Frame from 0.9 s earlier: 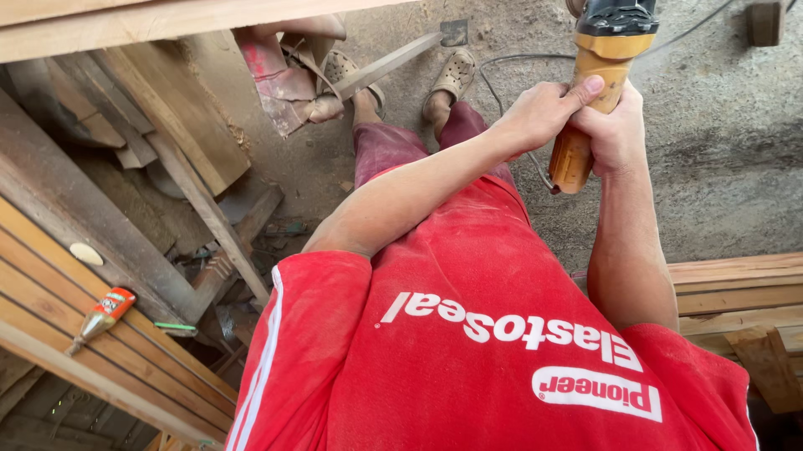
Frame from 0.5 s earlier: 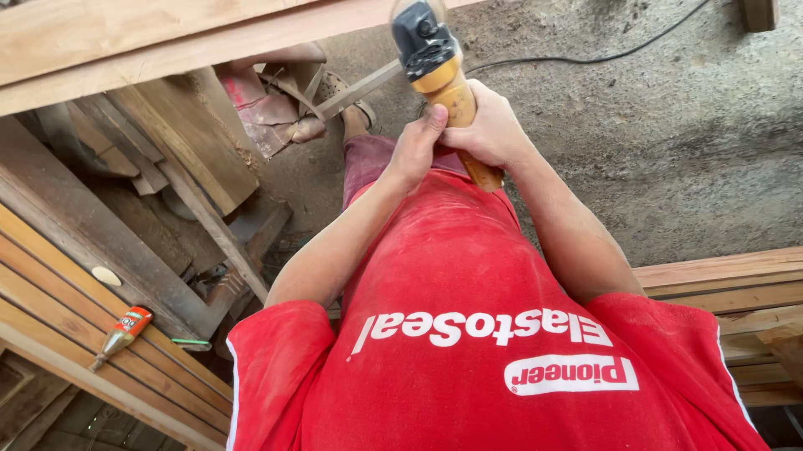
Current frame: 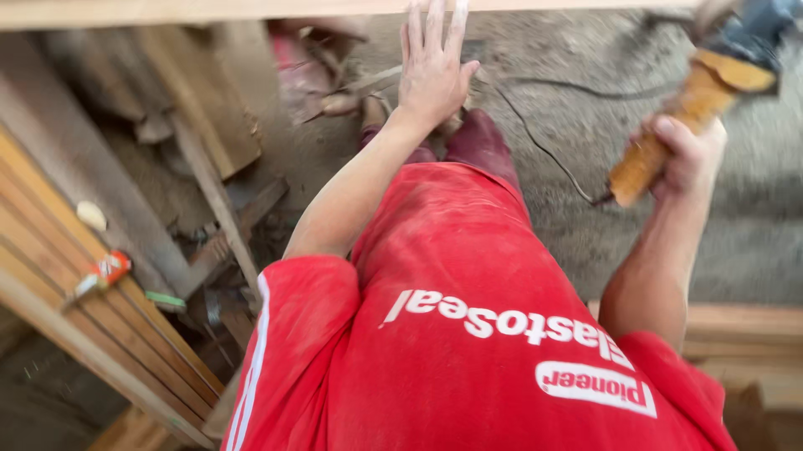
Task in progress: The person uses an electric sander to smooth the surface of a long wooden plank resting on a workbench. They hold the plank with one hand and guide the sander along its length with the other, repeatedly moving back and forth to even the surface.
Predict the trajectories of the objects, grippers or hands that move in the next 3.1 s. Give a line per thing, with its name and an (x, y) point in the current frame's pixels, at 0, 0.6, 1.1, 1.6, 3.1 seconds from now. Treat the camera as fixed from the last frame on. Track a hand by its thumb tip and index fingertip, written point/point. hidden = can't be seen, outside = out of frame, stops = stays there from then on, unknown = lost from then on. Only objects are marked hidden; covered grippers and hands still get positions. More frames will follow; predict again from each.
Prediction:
yellow and black electric sander: (698, 100) (377, 100) (152, 68) (62, 50) (579, 227)
left hand: (479, 69)/(464, 7) (370, 123)/(401, 123) (149, 90)/(218, 85) (31, 63)/(111, 57) (496, 263)/(539, 259)
right hand: (662, 126)/(667, 106) (369, 142)/(369, 115) (142, 112)/(150, 87) (56, 85)/(80, 53) (566, 216)/(559, 199)

